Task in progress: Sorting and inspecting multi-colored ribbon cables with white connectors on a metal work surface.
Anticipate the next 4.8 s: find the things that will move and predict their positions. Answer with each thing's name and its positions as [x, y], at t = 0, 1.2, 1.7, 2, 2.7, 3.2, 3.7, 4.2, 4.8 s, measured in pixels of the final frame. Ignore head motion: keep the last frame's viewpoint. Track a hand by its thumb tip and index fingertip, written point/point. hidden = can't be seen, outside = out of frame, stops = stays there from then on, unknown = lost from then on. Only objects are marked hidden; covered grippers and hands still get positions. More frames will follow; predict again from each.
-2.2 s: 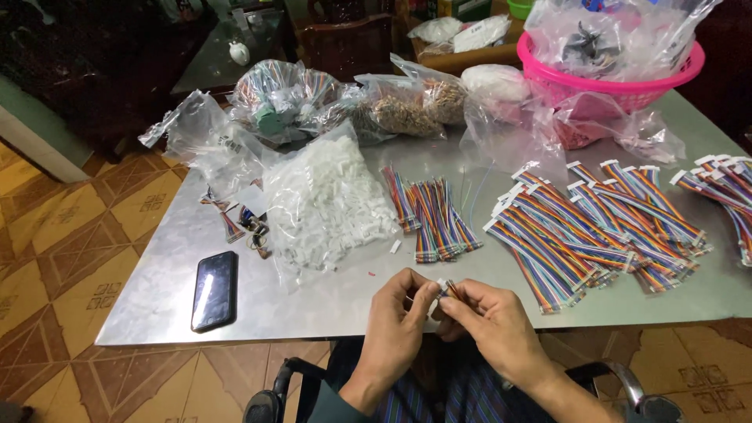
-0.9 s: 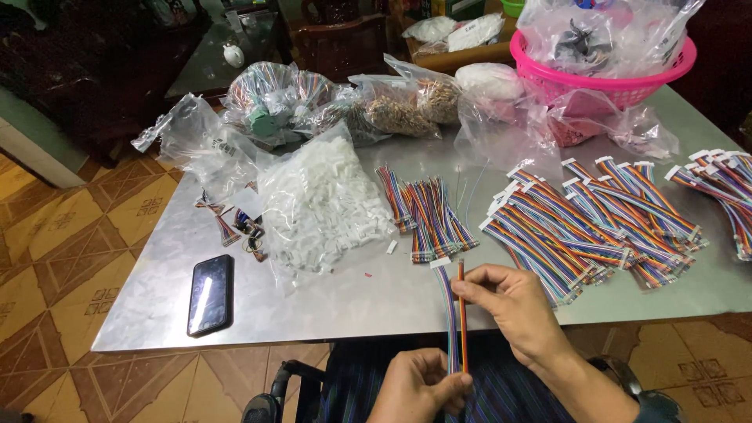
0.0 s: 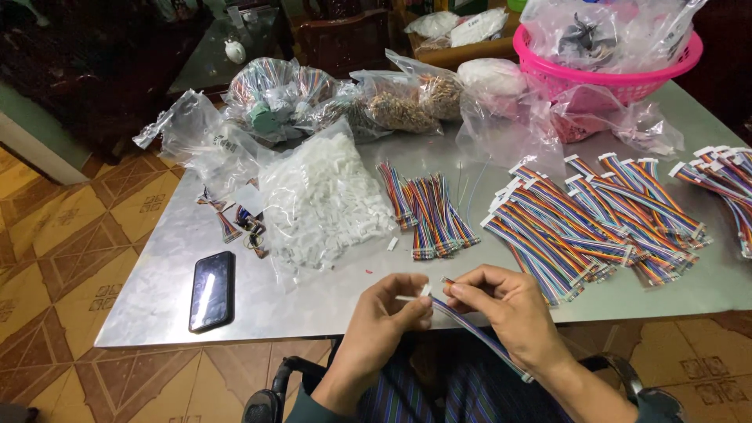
rainbow ribbon cable with white connectors: [476, 330] [490, 345] [492, 345] [486, 354] [483, 345] [489, 345] [485, 346] [521, 252] hidden
left hand: [429, 300]/[428, 284] [436, 287]/[439, 281] [437, 289]/[439, 281] [440, 286]/[440, 278] [437, 283]/[437, 275] [438, 284]/[438, 277] [439, 288]/[441, 284] [430, 280]/[424, 253] [450, 290]/[434, 255]
right hand: [449, 289]/[449, 293] [451, 288]/[453, 301] [452, 290]/[453, 301] [455, 293]/[455, 302] [450, 290]/[443, 292] [447, 289]/[443, 301] [449, 291]/[451, 302] [503, 250]/[504, 239] [456, 218]/[458, 229]

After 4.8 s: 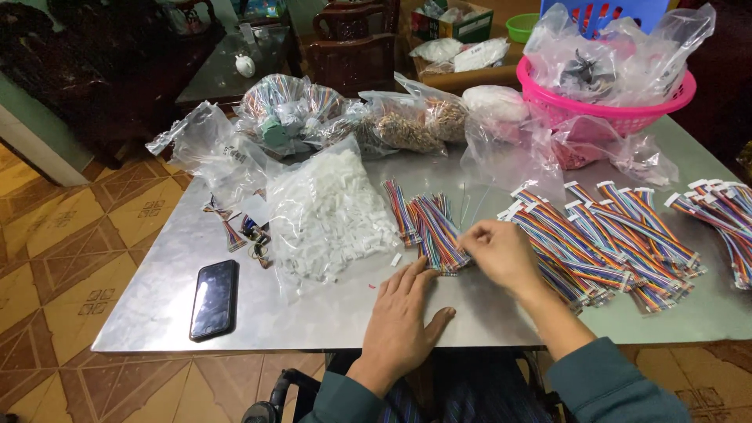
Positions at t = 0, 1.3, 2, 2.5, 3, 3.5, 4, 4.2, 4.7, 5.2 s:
rainbow ribbon cable with white connectors: [447, 235] [464, 265] [454, 279] [463, 299] [468, 312] [469, 335] [462, 370] [469, 369] [472, 345] [475, 310]
small white connector housing: [396, 260] [396, 260] [396, 260] [396, 260] [396, 260] [396, 260] [396, 260] [396, 260] [396, 260] [409, 271]
left hand: [452, 309]/[438, 273] [444, 319]/[442, 314] [445, 318]/[443, 328] [451, 335]/[449, 341] [450, 354]/[448, 368] [450, 385]/[451, 391] [444, 320]/[438, 327] [447, 317]/[443, 323] [442, 298]/[437, 309] [400, 260]/[395, 262]
right hand: [459, 238]/[461, 249] [451, 264]/[469, 273] [446, 315]/[450, 321] [447, 324]/[439, 322] [453, 310]/[449, 308] [463, 298]/[464, 302] [440, 337]/[455, 344] [439, 339]/[448, 342] [446, 311]/[443, 316] [456, 299]/[460, 313]

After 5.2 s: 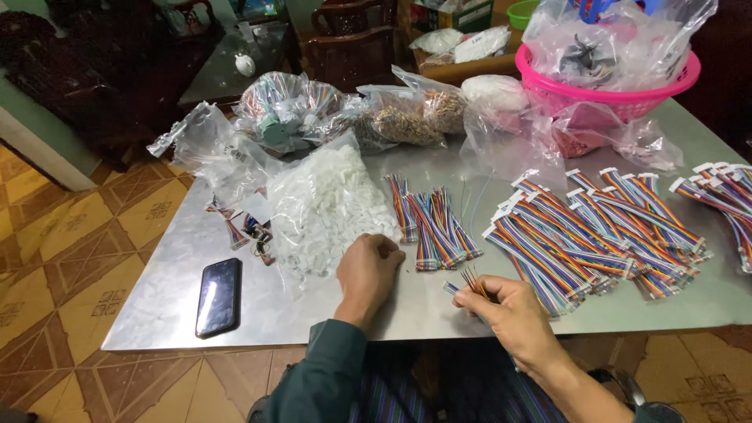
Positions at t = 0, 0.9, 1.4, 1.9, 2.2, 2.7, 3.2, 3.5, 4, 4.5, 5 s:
rainbow ribbon cable with white connectors: [476, 303] [464, 301] [463, 304] [467, 304] [461, 300] [465, 301] [465, 307] [464, 304] [454, 306] [451, 311] [472, 343]
small white connector housing: [409, 265] [436, 289] [436, 292] [439, 293] [439, 292] [442, 293] [441, 293] [446, 291] [445, 292] [439, 294] [434, 294]
left hand: [400, 255]/[396, 256] [432, 285]/[439, 277] [433, 289]/[439, 281] [434, 299]/[443, 281] [435, 297]/[442, 281] [439, 296]/[446, 281] [440, 294]/[445, 285] [443, 295]/[448, 285] [440, 293]/[444, 307] [434, 292]/[434, 312] [429, 291]/[430, 310]
right hand: [457, 292]/[461, 307] [452, 303]/[446, 302] [453, 303]/[457, 317] [455, 303]/[456, 314] [453, 298]/[449, 311] [449, 307]/[451, 314] [449, 309]/[453, 322] [453, 303]/[458, 319] [449, 306]/[444, 314] stops

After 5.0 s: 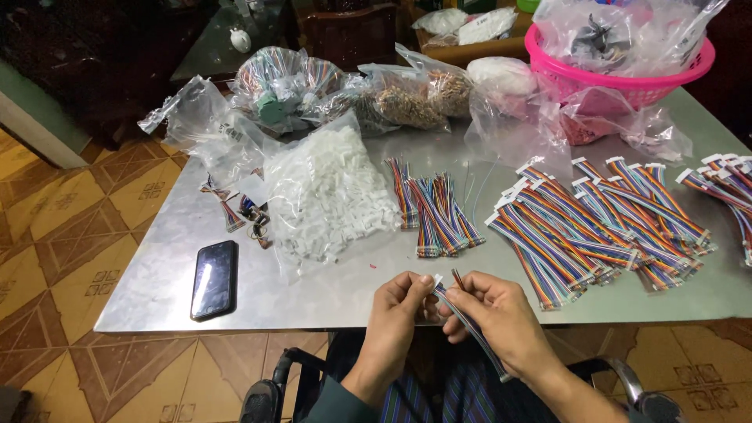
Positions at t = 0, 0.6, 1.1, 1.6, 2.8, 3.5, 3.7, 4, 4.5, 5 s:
rainbow ribbon cable with white connectors: [472, 330] [468, 327] [471, 336] [470, 333] [468, 298] [449, 300] [453, 311] [476, 334] [485, 355] [489, 352]
small white connector housing: [436, 281] [435, 285] [440, 287] [437, 293] [463, 234] [439, 234] [437, 248] [439, 271] [431, 296] [422, 323]
left hand: [430, 277]/[431, 297] [440, 295]/[441, 278] [441, 296]/[444, 281] [435, 281]/[432, 303] [478, 352]/[474, 358] [466, 354]/[458, 365] [472, 368]/[467, 375] [466, 341]/[436, 304] [443, 281]/[445, 290] [431, 305]/[430, 296]
right hand: [446, 291]/[445, 302] [449, 291]/[458, 312] [445, 299]/[452, 313] [440, 303]/[439, 311] [472, 270]/[451, 279] [452, 299]/[455, 303] [457, 283]/[457, 285] [461, 281]/[465, 290] [450, 299]/[452, 309] [462, 291]/[461, 302]

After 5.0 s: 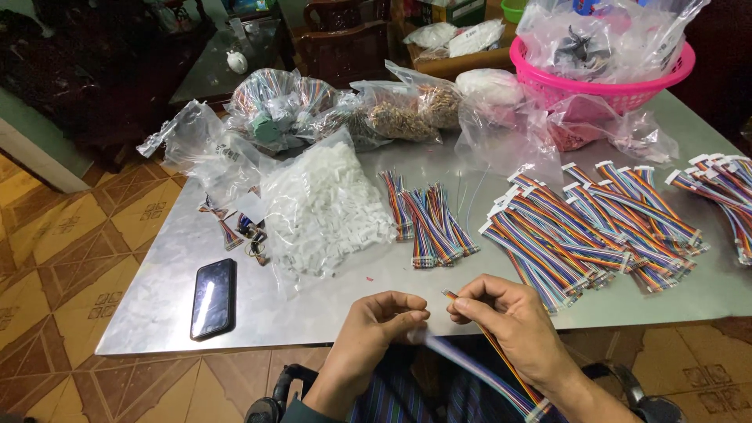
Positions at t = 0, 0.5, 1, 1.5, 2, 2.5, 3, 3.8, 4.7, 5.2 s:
rainbow ribbon cable with white connectors: [484, 362] [482, 365] [480, 365] [483, 364] [481, 366] [461, 333] [463, 333] [526, 256] stops
rainbow ribbon cable: hidden hidden hidden hidden hidden hidden hidden hidden [389, 198] [409, 231]
small white connector housing: [417, 335] [432, 304] [436, 305] [439, 306] [439, 303] [434, 302] [436, 301] [486, 226] hidden hidden
left hand: [426, 316]/[425, 307] [429, 305]/[434, 302] [430, 307]/[435, 298] [435, 307]/[438, 301] [441, 310]/[440, 299] [437, 308]/[435, 298] [437, 308]/[437, 299] [456, 267]/[456, 250] [386, 220]/[383, 190] [415, 275]/[392, 235]
right hand: [455, 301]/[455, 312] [454, 311]/[454, 321] [450, 313]/[452, 326] [453, 311]/[457, 323] [454, 312]/[459, 326] [449, 310]/[442, 316] [448, 309]/[447, 319] [512, 261]/[519, 226] [509, 268]/[511, 248] [504, 258]/[509, 243]

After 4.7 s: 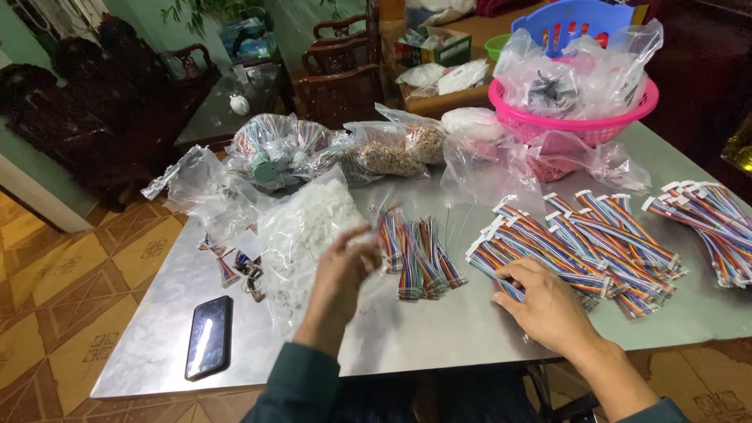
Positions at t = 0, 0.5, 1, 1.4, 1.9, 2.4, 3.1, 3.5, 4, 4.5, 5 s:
rainbow ribbon cable: [377, 233] [396, 263] [428, 311] [421, 317] [441, 328] [452, 347] [448, 396] [451, 360] [476, 356] stops
left hand: [374, 253]/[371, 225] [403, 306]/[381, 267] [431, 358]/[409, 310] [430, 355]/[404, 314] [435, 374]/[415, 315] [445, 397]/[426, 328] [430, 345]/[427, 351] [424, 334]/[422, 343] [355, 301]/[350, 282] [366, 279]/[358, 264] [360, 301]/[368, 282]
right hand: [496, 297]/[497, 276] [488, 286]/[492, 272] [430, 348]/[433, 357] [442, 349]/[444, 355] [427, 361]/[418, 360] [437, 342]/[443, 343] [424, 366]/[432, 373] [430, 353]/[441, 365] [450, 328]/[450, 336] [447, 329]/[449, 340] [447, 331]/[450, 344]

